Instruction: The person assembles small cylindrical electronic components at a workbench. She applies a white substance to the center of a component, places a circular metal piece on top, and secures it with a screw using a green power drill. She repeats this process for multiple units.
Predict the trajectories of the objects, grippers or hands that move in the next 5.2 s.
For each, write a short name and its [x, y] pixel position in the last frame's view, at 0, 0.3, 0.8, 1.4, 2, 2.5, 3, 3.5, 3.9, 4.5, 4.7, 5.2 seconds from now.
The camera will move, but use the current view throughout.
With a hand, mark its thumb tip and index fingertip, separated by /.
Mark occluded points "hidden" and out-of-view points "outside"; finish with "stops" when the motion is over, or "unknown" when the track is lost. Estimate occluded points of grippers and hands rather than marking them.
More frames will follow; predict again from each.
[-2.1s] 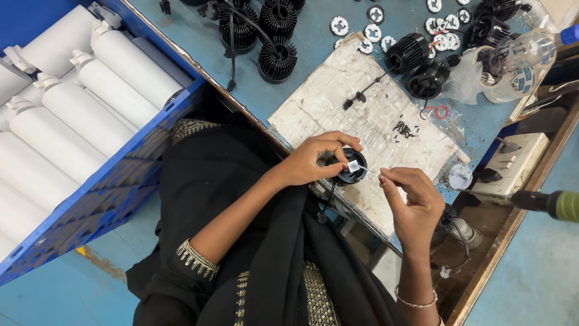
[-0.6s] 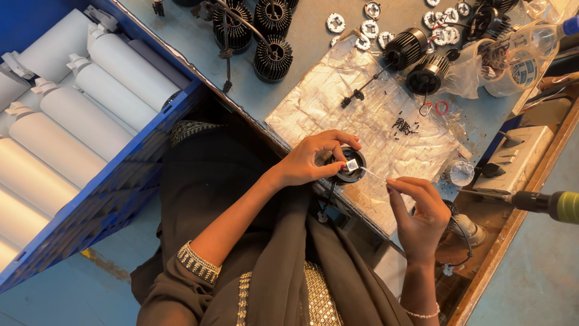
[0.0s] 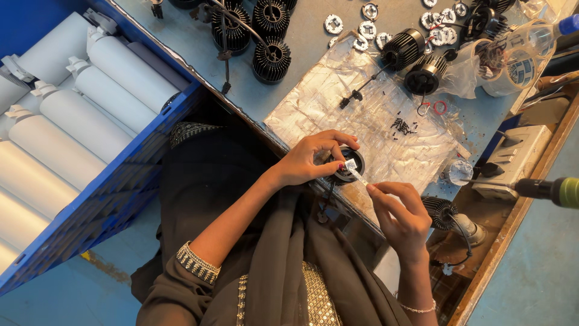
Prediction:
thin metal applicator stick: [361, 178] [360, 177] [366, 176] [366, 169] [367, 172] [391, 177] [443, 184] [477, 188] [468, 186] stops
right hand: [372, 192]/[370, 187] [379, 193]/[368, 182] [380, 186]/[381, 176] [383, 177]/[384, 168] [379, 181]/[380, 174] [409, 188]/[411, 180] unknown

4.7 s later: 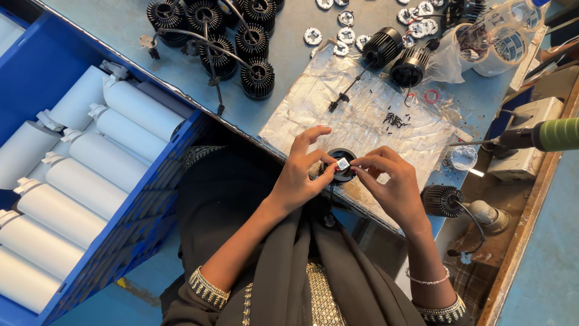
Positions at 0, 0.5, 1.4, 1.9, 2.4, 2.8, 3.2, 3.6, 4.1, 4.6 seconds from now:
left hand: [334, 169]/[332, 165] [335, 171]/[330, 168] [335, 172]/[327, 169] [337, 172]/[328, 170] [337, 173]/[329, 169] [339, 178]/[333, 166] [342, 185]/[337, 166] [341, 193]/[340, 168] [343, 195]/[340, 165] [353, 197]/[344, 170]
right hand: [355, 173]/[354, 164] [353, 171]/[352, 163] [351, 172]/[352, 164] [351, 171]/[353, 166] [351, 168]/[356, 166] [351, 167]/[355, 165] [350, 169]/[355, 168] [346, 169]/[354, 169] [369, 168]/[367, 164] [350, 205]/[346, 191]

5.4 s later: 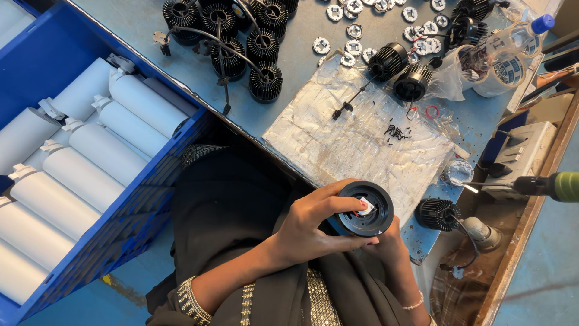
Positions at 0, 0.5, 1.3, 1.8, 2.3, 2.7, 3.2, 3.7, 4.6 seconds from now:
black cylindrical lamp housing: [362, 209] [352, 188] [346, 178] stops
small square LED chip: [365, 206] [353, 186] [347, 178] stops
left hand: [371, 245]/[363, 202] [358, 212]/[351, 184] [347, 198]/[346, 174] [347, 197]/[343, 176] [348, 196]/[344, 175] [347, 197]/[344, 175] [343, 200]/[342, 174] [338, 197]/[341, 180] [338, 197]/[341, 171]
right hand: [354, 231]/[357, 216] [356, 210]/[354, 196] [365, 196]/[355, 181] [370, 199]/[353, 181] [368, 196]/[356, 178] [367, 199]/[352, 181] [365, 196]/[354, 182] [364, 197]/[353, 180] [364, 193]/[351, 171]

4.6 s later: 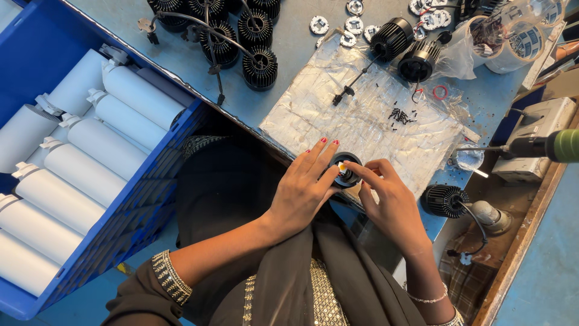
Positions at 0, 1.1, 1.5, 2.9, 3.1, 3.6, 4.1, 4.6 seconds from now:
left hand: [335, 191]/[337, 165] [326, 184]/[336, 167] [330, 181]/[337, 169] [330, 184]/[336, 175] [330, 184]/[333, 175] [327, 181]/[332, 174] [324, 189]/[333, 169] [320, 186]/[332, 174]
right hand: [362, 186]/[348, 164] [359, 188]/[351, 172] [359, 188]/[350, 173] [360, 185]/[350, 172] [359, 185]/[349, 172] [358, 185]/[349, 174] [358, 186]/[348, 176] [358, 188]/[345, 177]

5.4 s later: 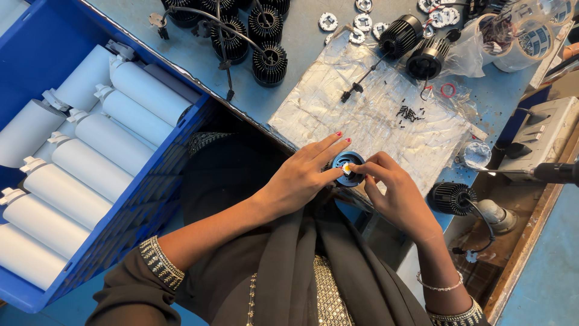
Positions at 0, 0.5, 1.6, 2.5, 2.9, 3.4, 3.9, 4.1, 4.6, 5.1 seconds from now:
left hand: [330, 178]/[342, 168] [334, 180]/[338, 169] [336, 193]/[345, 169] stops
right hand: [365, 181]/[353, 170] [365, 180]/[353, 171] [370, 189]/[354, 177] [372, 194]/[352, 179] [372, 200]/[351, 176] [373, 195]/[353, 176] [370, 194]/[353, 175] [365, 194]/[350, 175] [368, 192]/[347, 179] [368, 200]/[344, 177]

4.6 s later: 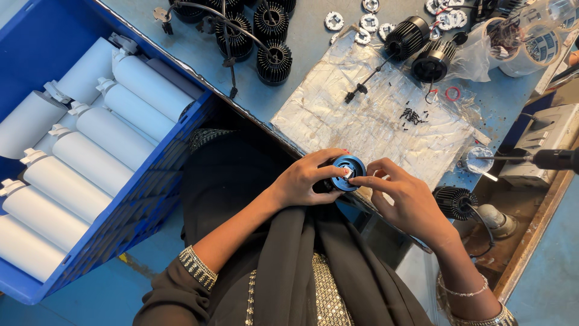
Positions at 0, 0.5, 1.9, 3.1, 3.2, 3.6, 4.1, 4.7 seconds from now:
round white LED holder disc: hidden hidden hidden [375, 165] [375, 165] [378, 165] [349, 173] [382, 158]
left hand: [338, 194]/[347, 172] [337, 195]/[346, 172] [337, 192]/[340, 153] [338, 195]/[340, 156] [338, 195]/[341, 156] [337, 196]/[337, 155] [339, 196]/[333, 159] [338, 189]/[339, 166]
right hand: [373, 195]/[352, 181] [372, 203]/[348, 180] [388, 86]/[385, 90] [372, 174]/[393, 161] [363, 175]/[390, 160] [369, 173]/[384, 161] [348, 188]/[358, 162] [368, 180]/[378, 156]

